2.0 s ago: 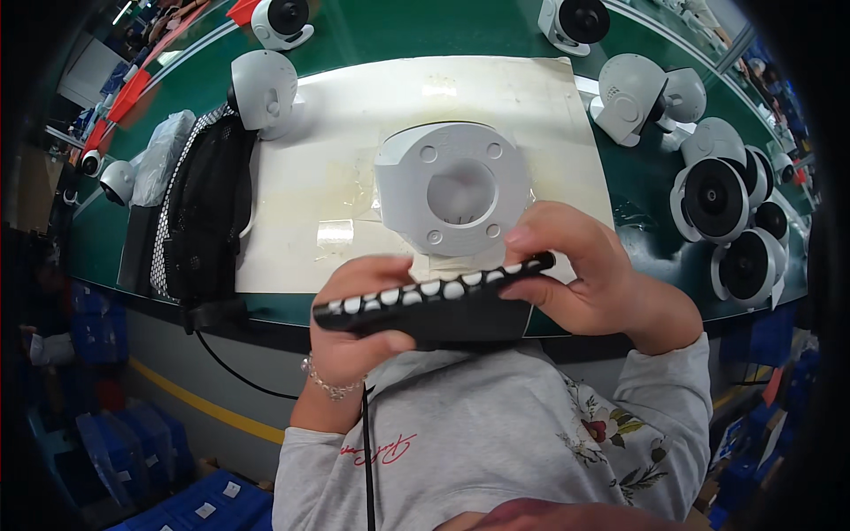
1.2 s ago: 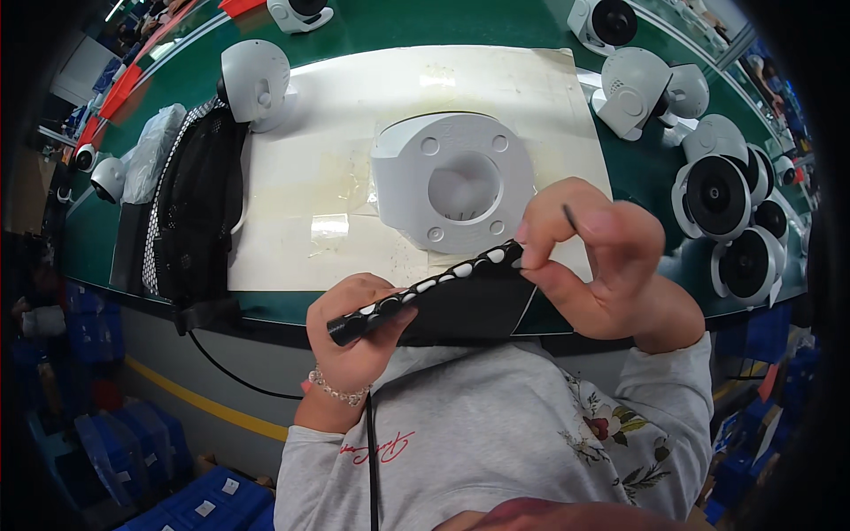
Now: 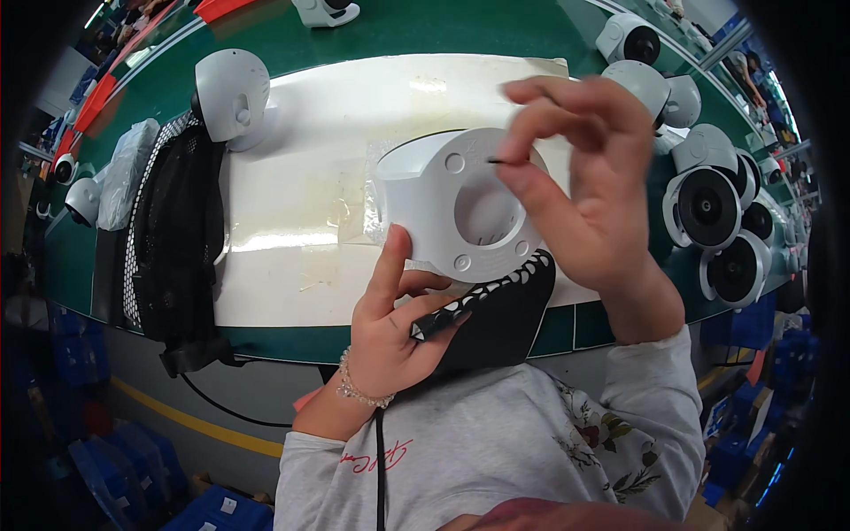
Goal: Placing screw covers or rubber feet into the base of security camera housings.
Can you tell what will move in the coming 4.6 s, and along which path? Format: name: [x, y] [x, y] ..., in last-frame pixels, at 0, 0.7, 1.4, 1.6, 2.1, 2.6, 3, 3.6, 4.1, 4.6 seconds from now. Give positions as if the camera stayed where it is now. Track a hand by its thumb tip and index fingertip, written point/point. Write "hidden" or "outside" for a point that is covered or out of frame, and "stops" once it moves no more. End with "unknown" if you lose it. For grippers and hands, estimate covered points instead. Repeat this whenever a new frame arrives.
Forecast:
black sheet of adhesive rubber feet: [489, 308] [487, 313] [475, 316] [489, 307] [485, 312] [494, 307] [495, 330] [488, 328] [483, 320] [484, 317]
white camera housing: [465, 202] [450, 203] [459, 210] [465, 207] [468, 201] [468, 185] outside outside stops
white camera housing: [325, 11] [325, 11] [325, 11] [325, 11] [325, 11] [325, 11] [325, 11] [325, 11] outside outside
round black rubber foot: [494, 161] [456, 150] [456, 150] [456, 150] [456, 150] [456, 150] hidden hidden hidden hidden
round black rubber foot: [549, 96] [483, 259] [465, 253] [465, 253] [465, 253] [465, 253] hidden hidden hidden hidden
left hand: [455, 308]/[456, 291] [459, 308]/[449, 299] [459, 306]/[453, 292] [456, 304]/[447, 295] [455, 307]/[454, 289] [452, 317]/[452, 299] [449, 350]/[460, 332] [436, 364]/[452, 334] [444, 352]/[446, 327] [444, 350]/[450, 323]
right hand: [509, 175]/[551, 74] [492, 262]/[498, 252] [489, 307]/[491, 294] [537, 242]/[541, 232] [534, 293]/[535, 242] [493, 175]/[484, 109] [523, 34]/[526, 31] [486, 29]/[497, 23] [485, 8]/[513, 9] [479, 7]/[501, 1]

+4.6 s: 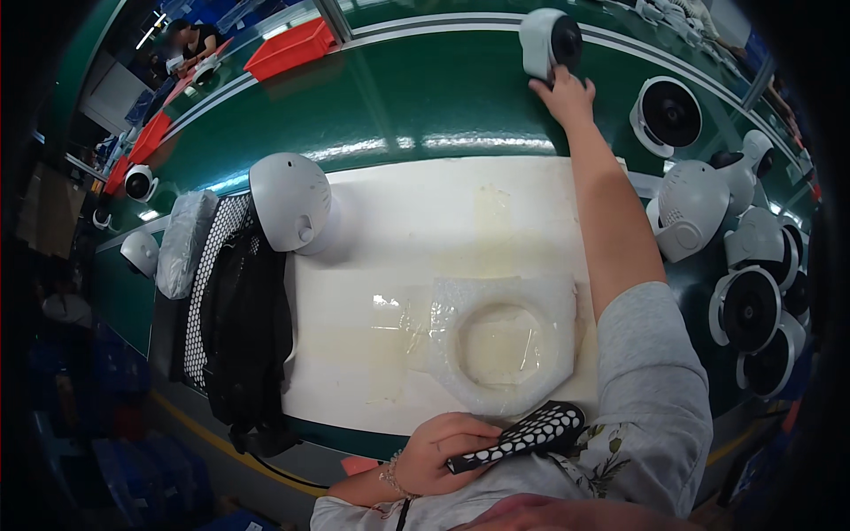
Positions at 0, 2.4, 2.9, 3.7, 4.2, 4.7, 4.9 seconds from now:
black sheet of adhesive rubber feet: [523, 435] [501, 464] [534, 438] [527, 430] [518, 435] [506, 440] [498, 450]
white camera housing: [550, 45] [518, 410] [526, 403] [515, 383] [504, 383] [505, 401] [508, 387]
round black rubber foot: hidden hidden [575, 293] [572, 315] [569, 330] stops
round black rubber foot: hidden hidden [578, 250] [529, 331] [514, 330] stops
round black rubber foot: hidden [521, 465] [631, 194] [547, 246] [528, 359] [516, 411] [516, 412]
left hand: [486, 459]/[493, 441] [473, 450]/[459, 449] [494, 439]/[487, 435] [490, 432]/[488, 424] stops
right hand: [532, 82]/[553, 72] [536, 463]/[537, 495] [600, 303]/[656, 199] [546, 348]/[559, 253] [556, 395]/[546, 370] [535, 434]/[542, 409] [524, 448]/[530, 426]

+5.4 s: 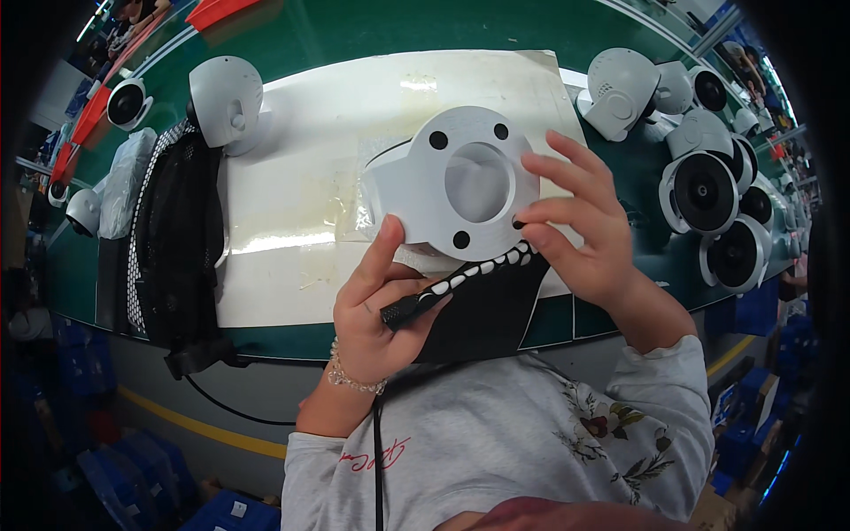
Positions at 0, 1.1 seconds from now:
black sheet of adhesive rubber feet: [475, 295] [493, 313]
white camera housing: [454, 183] outside
left hand: [442, 294]/[424, 288] [434, 342]/[455, 318]
right hand: [532, 234]/[530, 219] [459, 38]/[465, 34]

